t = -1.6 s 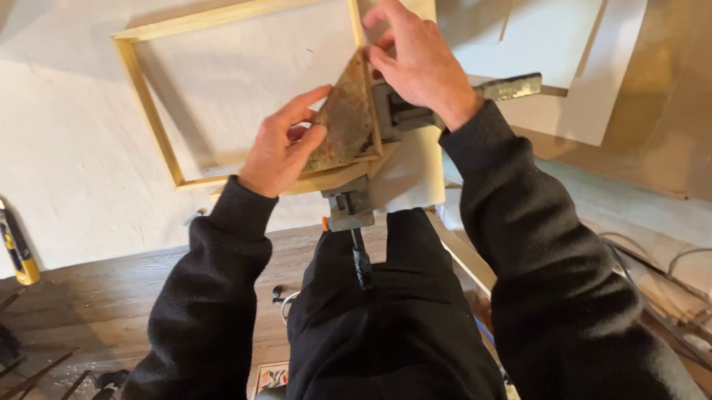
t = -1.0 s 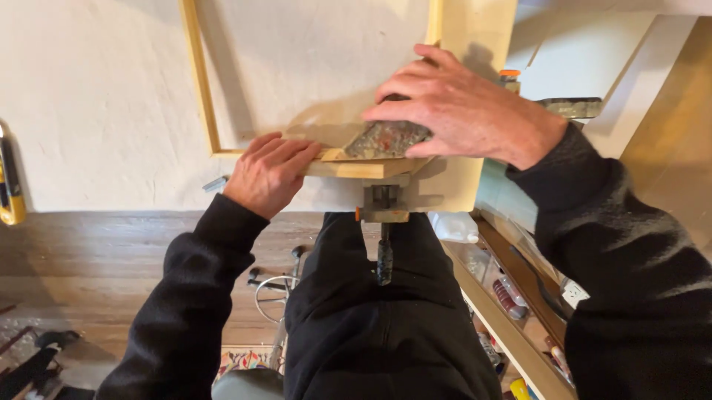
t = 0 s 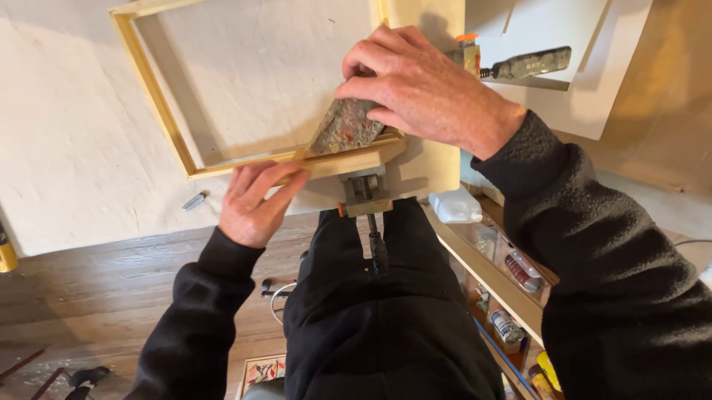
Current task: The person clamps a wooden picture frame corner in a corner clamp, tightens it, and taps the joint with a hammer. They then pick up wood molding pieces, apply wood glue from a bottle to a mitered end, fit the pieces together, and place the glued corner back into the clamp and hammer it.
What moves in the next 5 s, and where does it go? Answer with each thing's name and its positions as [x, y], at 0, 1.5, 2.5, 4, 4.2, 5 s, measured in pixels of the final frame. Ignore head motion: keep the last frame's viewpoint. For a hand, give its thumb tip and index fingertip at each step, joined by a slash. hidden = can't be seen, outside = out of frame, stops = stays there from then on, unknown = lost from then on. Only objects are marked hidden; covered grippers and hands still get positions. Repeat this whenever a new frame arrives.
mitered wood molding piece: [328, 164] [338, 159] [342, 160] [321, 161] stops
dark clamp screw handle: [378, 253] [376, 259] [372, 257] [362, 263] stops
dark clamp screw handle: [532, 63] [532, 63] [532, 63] [532, 63] [531, 70] [527, 89]
left hand: [289, 185]/[305, 170] [357, 180]/[366, 160] [354, 180]/[367, 162] [387, 181]/[398, 143] [383, 180]/[396, 134] [378, 179]/[391, 148]
right hand: [369, 125]/[344, 96] [379, 262]/[371, 249] [380, 256]/[359, 248] [448, 12]/outside outside/[435, 3] [411, 6]/outside

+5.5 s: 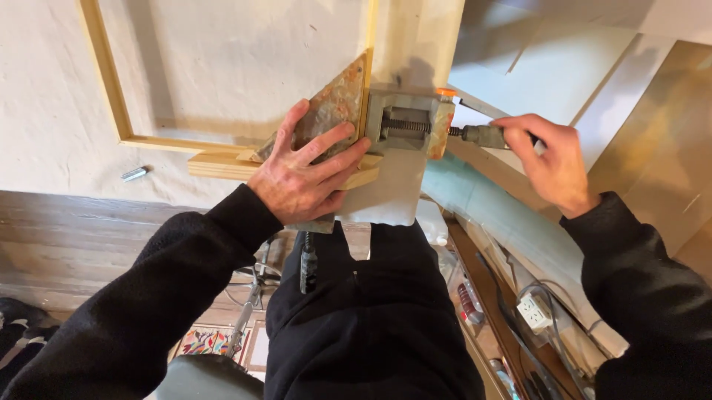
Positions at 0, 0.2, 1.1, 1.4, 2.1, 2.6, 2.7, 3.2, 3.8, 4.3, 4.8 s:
light wooden picture frame: [231, 53] [231, 53] [231, 53] [231, 53] [231, 53] [231, 53] [231, 53] [231, 53] [231, 53] [220, 78] [229, 72]
mitered wood molding piece: [273, 169] [273, 169] [273, 169] [273, 169] [273, 169] [273, 169] [273, 169] [273, 169] [273, 169] [281, 195] [275, 193]
dark clamp screw handle: [308, 270] [308, 270] [308, 270] [308, 270] [308, 270] [308, 270] [308, 270] [324, 280] [322, 268] hidden hidden
dark clamp screw handle: [497, 138] [494, 137] [486, 136] [482, 137] [462, 134] [465, 133] [468, 143] [485, 144] [485, 144] hidden hidden
left hand: [341, 188]/[354, 161] [339, 187]/[353, 160] [337, 188]/[347, 162] [330, 191]/[346, 161] [324, 192]/[339, 162] [318, 197]/[336, 160] [320, 200]/[333, 165] [344, 199]/[358, 157] [335, 183]/[344, 147] [209, 164]/[225, 139] [209, 168]/[225, 154]
right hand: [506, 137]/[505, 133] [509, 122]/[496, 138] [495, 154]/[496, 117] [499, 124]/[482, 142] [462, 134]/[470, 133] [450, 144]/[466, 143] [442, 154]/[456, 143] [343, 263]/[301, 281] [299, 245]/[358, 235] [280, 206]/[346, 188] [287, 205]/[336, 186]

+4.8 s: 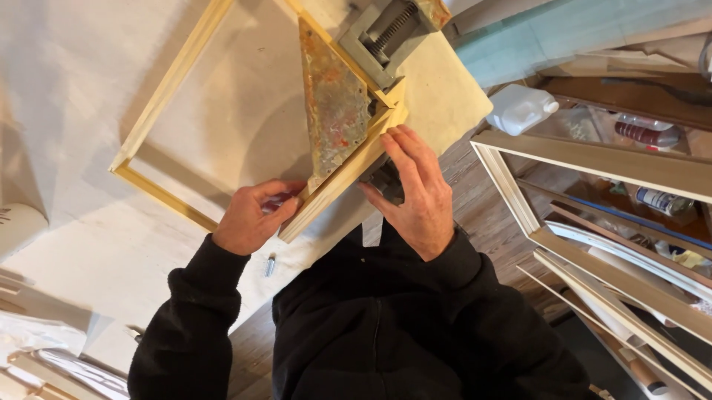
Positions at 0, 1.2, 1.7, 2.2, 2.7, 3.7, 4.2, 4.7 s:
mitered wood molding piece: [343, 180] [333, 186] stops
right hand: [364, 185]/[385, 135] [370, 189]/[381, 134] [398, 127]/[406, 105] [396, 114]/[403, 116] [450, 143]/[453, 138] [389, 130]/[404, 126] [386, 129]/[401, 129] [449, 244]/[459, 220]

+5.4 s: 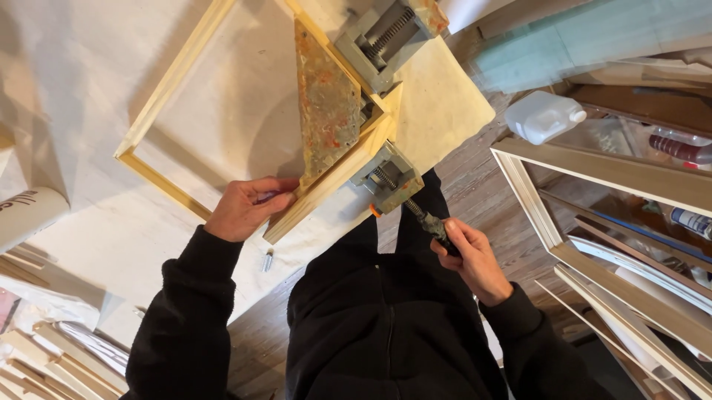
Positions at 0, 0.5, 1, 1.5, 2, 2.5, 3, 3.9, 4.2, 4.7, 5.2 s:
light wooden picture frame: [247, 111] [245, 109] [243, 100] [263, 105] stops
dark clamp screw handle: [442, 233] [440, 228] [439, 221] [444, 221] [457, 208] [457, 205] stops
small metal strip of V-nails: [267, 261] [267, 261] [267, 261] [267, 261] [267, 261] [267, 261] [287, 279] [333, 358] [341, 356] [328, 305] [266, 269]
single tiny V-nail: hidden hidden hidden hidden hidden hidden hidden hidden [346, 348] [331, 314] [324, 297]
left hand: [287, 198]/[294, 184] [286, 197]/[293, 182] [286, 193]/[293, 178] [375, 243]/[368, 240] [468, 188]/[477, 204] [441, 184]/[422, 190] [297, 266]/[288, 268] [352, 347]/[353, 336] [353, 354]/[355, 342] [332, 320]/[329, 304] [272, 266]/[252, 272]
right hand: [452, 222]/[435, 231] [438, 228]/[439, 216] [434, 223]/[439, 225] [514, 80]/[524, 19] outside outside [378, 230]/[356, 223] [347, 352]/[327, 363] [355, 352]/[333, 356] [333, 319]/[333, 309] [322, 297]/[326, 292]

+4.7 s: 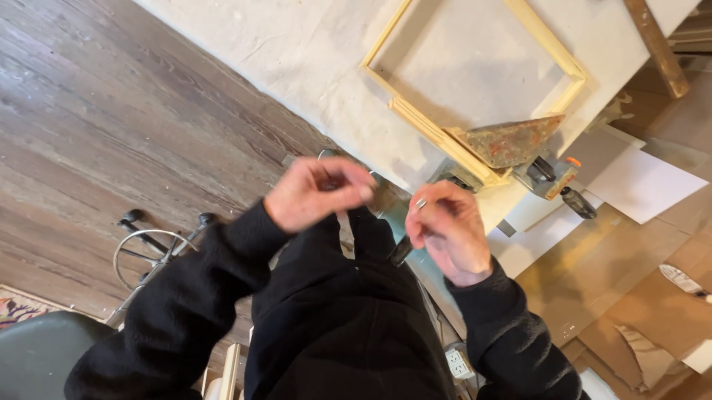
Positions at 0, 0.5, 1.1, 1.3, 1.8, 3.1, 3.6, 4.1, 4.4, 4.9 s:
small metal strip of V-nails: [365, 183] [314, 79] [321, 74] stops
single tiny V-nail: [421, 203] [435, 191] [433, 194] [429, 197] [422, 213] [522, 176] hidden hidden hidden hidden
wooden-handled hammer: [651, 36] [651, 36] [651, 36] [651, 36] [651, 36] hidden hidden hidden [682, 205] [556, 242]
left hand: [363, 195]/[370, 186] [335, 92]/[329, 68] [427, 204]/[431, 187] [424, 205]/[425, 192] [378, 192]/[374, 187] [516, 187]/[521, 177] [516, 187]/[523, 180] [517, 183]/[519, 179] [504, 187]/[511, 185] [502, 186]/[508, 184]
right hand: [421, 208]/[425, 203] [446, 193]/[439, 193] [442, 193]/[447, 213] [438, 202]/[442, 219] [431, 218]/[431, 218] [535, 181]/[532, 177] [647, 131]/[639, 132] [692, 118]/[681, 112] [637, 250]/[628, 238] [548, 287]/[556, 269]

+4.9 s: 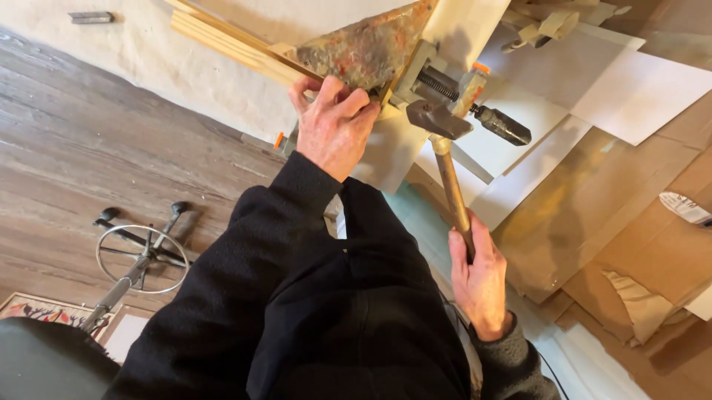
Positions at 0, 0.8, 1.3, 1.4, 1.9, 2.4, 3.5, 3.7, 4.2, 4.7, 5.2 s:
wooden-handled hammer: [447, 172] [429, 169] [460, 171] [472, 172] [444, 176] [429, 173] [422, 175] [417, 172] [420, 176] [496, 186] [436, 189]
left hand: [370, 112]/[372, 108] [370, 111]/[370, 109] [373, 104]/[370, 109] [371, 106]/[373, 107] [367, 110]/[364, 116] [364, 114]/[359, 118] [365, 112]/[362, 115] [366, 114]/[363, 114] [364, 112]/[360, 116] [354, 113]/[363, 39] [343, 102]/[359, 6]
right hand: [455, 229]/[466, 206] [442, 228]/[453, 201] [455, 231]/[458, 210] [463, 232]/[466, 208] [449, 234]/[458, 209] [439, 230]/[450, 202] [432, 230]/[443, 203] [432, 229]/[443, 202] [434, 232]/[443, 205] [475, 257]/[486, 228] [436, 251]/[438, 233]

